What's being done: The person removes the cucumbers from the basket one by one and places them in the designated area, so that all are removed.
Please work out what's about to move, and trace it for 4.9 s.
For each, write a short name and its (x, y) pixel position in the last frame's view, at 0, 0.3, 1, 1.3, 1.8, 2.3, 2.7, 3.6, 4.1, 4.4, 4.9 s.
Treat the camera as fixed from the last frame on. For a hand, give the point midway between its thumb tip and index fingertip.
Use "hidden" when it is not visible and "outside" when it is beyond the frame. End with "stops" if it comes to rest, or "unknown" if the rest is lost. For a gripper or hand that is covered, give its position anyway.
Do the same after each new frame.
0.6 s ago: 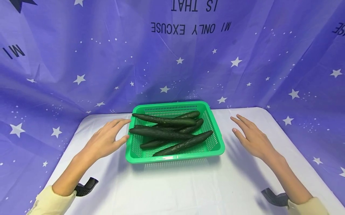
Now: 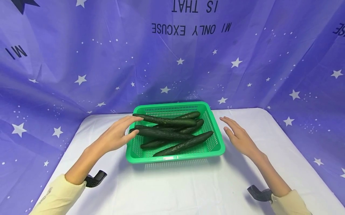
dark green cucumber: (165, 121) (165, 121) (165, 121) (165, 121) (165, 121) (166, 122) (166, 121) (163, 111) (148, 109) (138, 114) (122, 122)
left hand: (139, 125) (145, 124) (162, 119) (167, 118) (172, 118) (172, 120) (172, 121) (169, 109) (155, 105) (145, 107) (129, 112)

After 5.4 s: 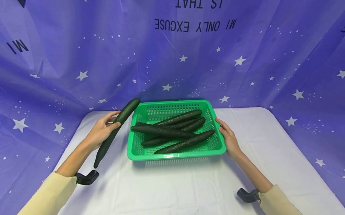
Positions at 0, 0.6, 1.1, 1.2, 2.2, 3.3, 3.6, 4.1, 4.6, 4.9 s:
dark green cucumber: (114, 128) (113, 140) (112, 144) (112, 146) (111, 148) (116, 132) stops
left hand: (119, 116) (116, 126) (113, 131) (113, 133) (114, 136) (131, 114) (154, 116) (176, 125) (175, 132) (175, 133)

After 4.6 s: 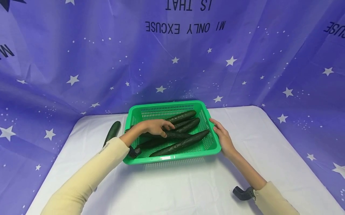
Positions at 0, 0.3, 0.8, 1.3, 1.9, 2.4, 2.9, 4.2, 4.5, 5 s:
dark green cucumber: (158, 134) (158, 134) (158, 134) (161, 127) (145, 115) (112, 120) (94, 134) (94, 149) stops
left hand: (170, 133) (170, 135) (171, 135) (169, 127) (151, 114) (123, 113) (102, 123) (98, 138) stops

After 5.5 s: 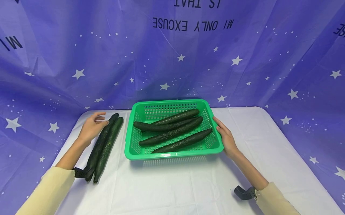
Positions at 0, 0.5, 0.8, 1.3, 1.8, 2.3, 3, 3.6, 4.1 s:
dark green cucumber: (183, 142) (183, 142) (183, 142) (183, 142) (183, 142) (183, 142) (179, 131) (158, 113) (124, 116)
left hand: (105, 117) (136, 111) (161, 122) (177, 135) (182, 140) (182, 143) (177, 131) (158, 112) (127, 110)

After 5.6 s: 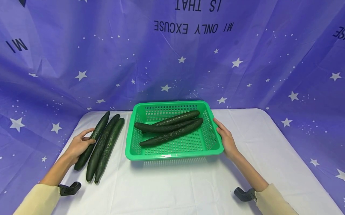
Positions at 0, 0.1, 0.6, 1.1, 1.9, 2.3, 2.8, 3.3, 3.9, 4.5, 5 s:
left hand: (92, 135) (93, 135) (93, 137) (93, 137) (97, 125) (115, 115) (148, 108) (169, 112) (173, 117) stops

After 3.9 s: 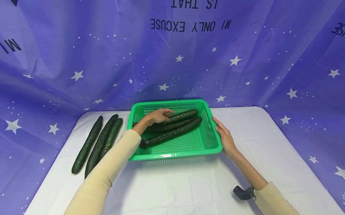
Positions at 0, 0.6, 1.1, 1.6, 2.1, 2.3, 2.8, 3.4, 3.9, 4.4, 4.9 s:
dark green cucumber: (172, 119) (172, 119) (172, 118) (168, 107) (155, 95) (146, 94) (124, 99) (88, 119) (76, 134) (79, 138) (82, 140)
left hand: (171, 116) (172, 118) (173, 116) (170, 105) (158, 91) (151, 89) (127, 93) (90, 109) (77, 126) (79, 131) (83, 133)

